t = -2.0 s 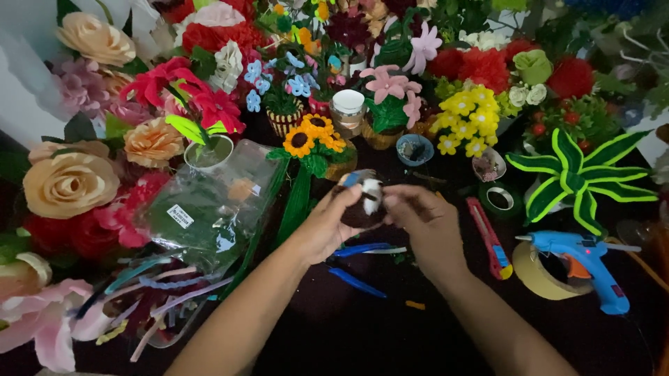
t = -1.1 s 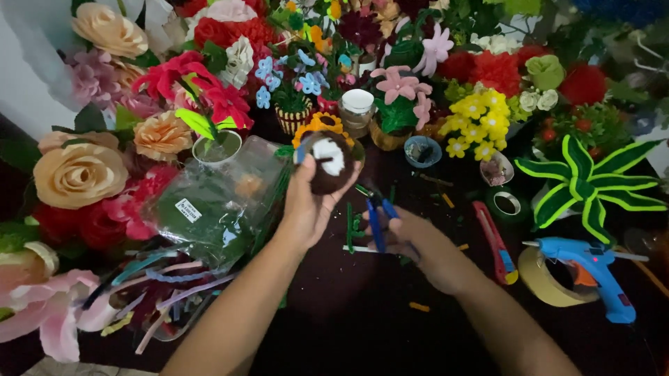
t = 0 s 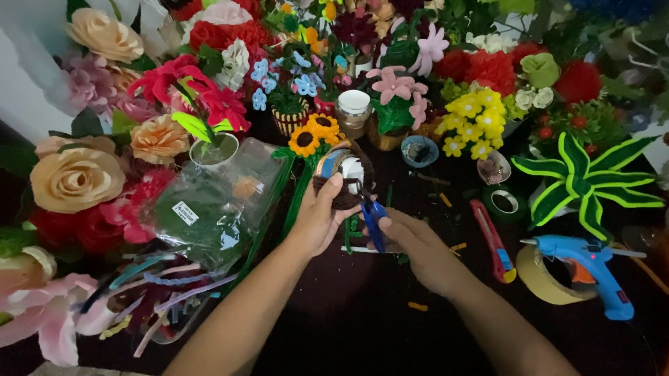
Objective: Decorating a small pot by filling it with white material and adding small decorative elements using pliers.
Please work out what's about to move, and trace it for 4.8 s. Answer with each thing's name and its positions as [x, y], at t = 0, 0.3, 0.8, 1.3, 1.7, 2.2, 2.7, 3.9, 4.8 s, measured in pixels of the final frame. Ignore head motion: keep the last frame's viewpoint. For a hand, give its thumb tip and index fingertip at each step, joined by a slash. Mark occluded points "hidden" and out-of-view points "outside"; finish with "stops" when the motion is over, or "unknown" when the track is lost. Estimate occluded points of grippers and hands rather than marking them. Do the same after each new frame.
small pot wrapped in brown pipe cleaners: [344, 178] [344, 177] [345, 179] [347, 179] [348, 181] [326, 166] [356, 185] [368, 192] [361, 187]
blue-handled cutting pliers: [371, 216] [369, 217] [370, 217] [373, 217] [373, 217] [354, 254] stops
left hand: [337, 175]/[343, 164] [338, 174]/[346, 163] [342, 178]/[341, 161] [343, 176]/[347, 162] [346, 178]/[350, 164] [308, 161]/[334, 148] [375, 204]/[350, 156] [389, 210]/[370, 168] [392, 215]/[359, 156]
right hand: [386, 217]/[360, 218] [383, 218]/[357, 217] [385, 217]/[359, 220] [382, 213]/[363, 231] [382, 216]/[367, 237] [349, 270]/[365, 234] [388, 204]/[388, 207] [382, 204]/[376, 206] [386, 209]/[379, 209]

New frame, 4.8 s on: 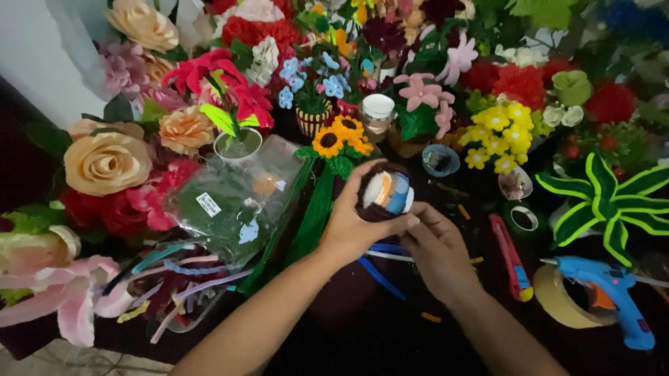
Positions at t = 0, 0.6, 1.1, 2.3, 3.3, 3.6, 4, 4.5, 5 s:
small pot wrapped in brown pipe cleaners: [386, 192] [387, 202] [382, 199] [314, 193] [324, 188] [369, 186] [379, 190] stops
brown pipe cleaner: hidden hidden hidden hidden hidden [525, 218] [402, 198] [399, 205] [396, 206]
left hand: [417, 223]/[386, 161] [379, 220]/[399, 167] [379, 221]/[393, 165] [337, 210]/[322, 180] [345, 202]/[328, 164] [390, 204]/[368, 152] [393, 210]/[380, 153] [378, 209]/[383, 160] [381, 207]/[385, 163]
right hand: [408, 217]/[400, 216] [400, 224]/[392, 217] [398, 223]/[399, 215] [288, 257]/[278, 248] [611, 305]/[600, 312] [502, 192]/[498, 181] [428, 222]/[418, 200] [404, 214]/[403, 200] [401, 215]/[400, 204]

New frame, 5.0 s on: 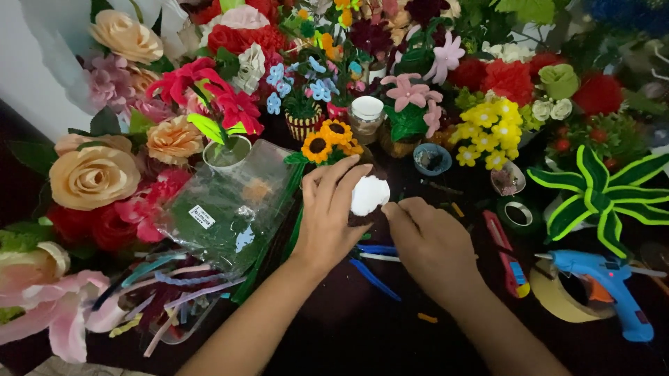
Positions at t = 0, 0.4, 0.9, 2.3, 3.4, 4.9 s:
small pot wrapped in brown pipe cleaners: [368, 196] [359, 189] [358, 189] [368, 191] [341, 185] [349, 187]
blue-handled cutting pliers: [372, 265] [372, 265] [372, 265] [372, 265] [365, 257] [393, 220]
brown pipe cleaner: [385, 208] [384, 205] [390, 208] [403, 214] [417, 154] [400, 193]
left hand: [370, 209]/[370, 166] [379, 210]/[353, 154] [390, 217]/[354, 159] [371, 191]/[365, 174] [335, 175]/[338, 156] [359, 192]/[357, 173]
right hand: [390, 216]/[388, 206] [397, 214]/[384, 196] [399, 205]/[385, 197] [393, 206]/[380, 199] [369, 277]/[371, 236] [397, 219]/[384, 233]

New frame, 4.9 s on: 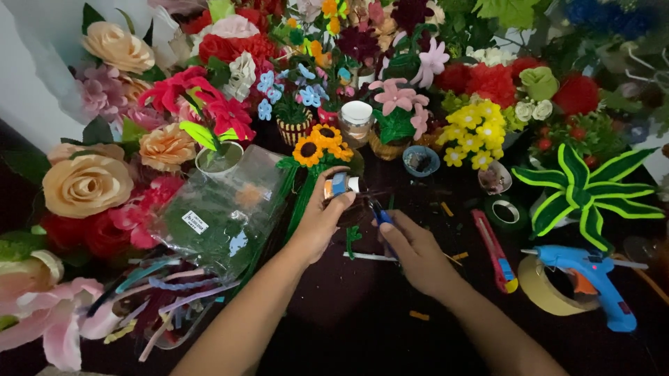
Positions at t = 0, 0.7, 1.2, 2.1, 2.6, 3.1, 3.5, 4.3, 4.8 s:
small pot wrapped in brown pipe cleaners: [340, 188] [330, 179] [328, 178] [342, 191] [343, 191] [348, 193] [344, 187] [334, 184] [338, 190]
blue-handled cutting pliers: [382, 217] [384, 220] [358, 273] stops
brown pipe cleaner: [389, 192] hidden hidden hidden hidden hidden hidden [423, 199] [359, 206]
left hand: [349, 192]/[347, 174] [338, 183]/[334, 165] [337, 186]/[329, 159] [362, 198]/[346, 163] [368, 201]/[338, 165] [372, 204]/[342, 166] [364, 199]/[340, 161] [367, 200]/[323, 151] [355, 203]/[343, 156]
right hand: [386, 217]/[374, 231] [381, 229]/[376, 223] [356, 256]/[358, 232] [366, 196]/[365, 197] [361, 198]/[361, 193] [365, 202]/[362, 202] [374, 193]/[368, 190] [397, 185]/[395, 174] [368, 206]/[366, 205]

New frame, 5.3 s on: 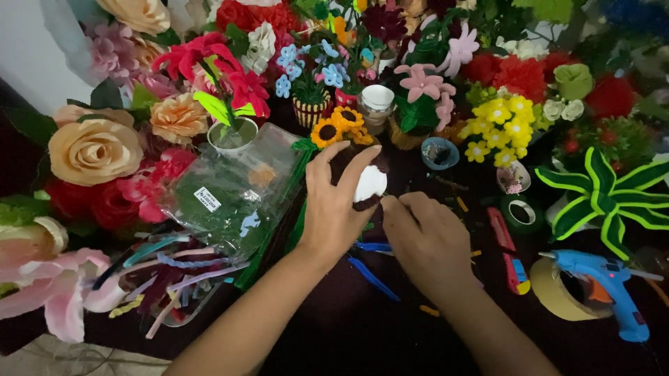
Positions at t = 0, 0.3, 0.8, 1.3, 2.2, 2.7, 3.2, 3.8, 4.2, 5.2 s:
small pot wrapped in brown pipe cleaners: [364, 182] [366, 182] [360, 177] [364, 177] [372, 179] [369, 184] [366, 186] [371, 181] [372, 178] [335, 159]
blue-handled cutting pliers: [370, 263] [370, 263] [370, 263] [370, 263] [370, 263] [370, 263] [370, 263] [370, 263] [370, 263] [395, 226]
brown pipe cleaner: [384, 198] [382, 200] [382, 197] [395, 199] [404, 203] [402, 207] [405, 206] [406, 206] [408, 207] [396, 130]
left hand: [376, 194]/[376, 147] [375, 194]/[378, 150] [382, 195]/[361, 139] [389, 203]/[364, 151] [376, 180]/[368, 156] [377, 195]/[369, 161] [368, 178]/[366, 164] [381, 187]/[373, 160] [383, 190]/[375, 151] [329, 146]/[331, 131]
right hand: [389, 195]/[396, 209] [381, 200]/[391, 210] [393, 204]/[379, 193] [397, 194]/[385, 185] [395, 193]/[391, 185] [389, 196]/[387, 192] [390, 195]/[385, 191] [393, 196]/[386, 190] [395, 199]/[391, 189] [394, 242]/[383, 210]

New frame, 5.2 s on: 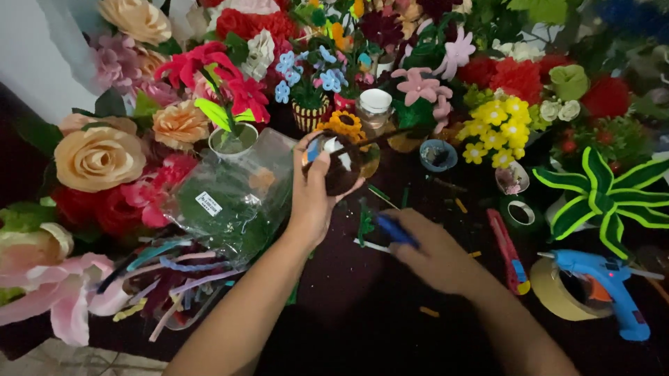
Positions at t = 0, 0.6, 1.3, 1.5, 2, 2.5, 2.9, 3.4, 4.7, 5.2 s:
small pot wrapped in brown pipe cleaners: [332, 164] [347, 165] [349, 169] [349, 169] [329, 162] [349, 170] [357, 177] [362, 180] [350, 165] [353, 160]
blue-handled cutting pliers: [393, 229] [390, 207] [392, 205] [393, 206] [361, 253] [363, 266] stops
brown pipe cleaner: [391, 134] [402, 168] [410, 176] [410, 176] hidden hidden hidden hidden [419, 190] [430, 174]
left hand: [325, 151]/[328, 136] [357, 172]/[347, 148] [360, 176]/[351, 149] [361, 177]/[351, 150] [331, 162]/[321, 139] [361, 175]/[344, 145] [372, 186]/[355, 151] [382, 194]/[356, 158] [364, 178]/[349, 143] [367, 175]/[342, 134]
right hand: [392, 245]/[382, 213] [389, 219]/[381, 203] [394, 213]/[381, 210] [394, 211]/[382, 215] [356, 268]/[369, 233] [395, 188]/[386, 177] [384, 184]/[375, 190] [390, 185]/[388, 186] [390, 200]/[391, 188] [420, 182]/[418, 178]

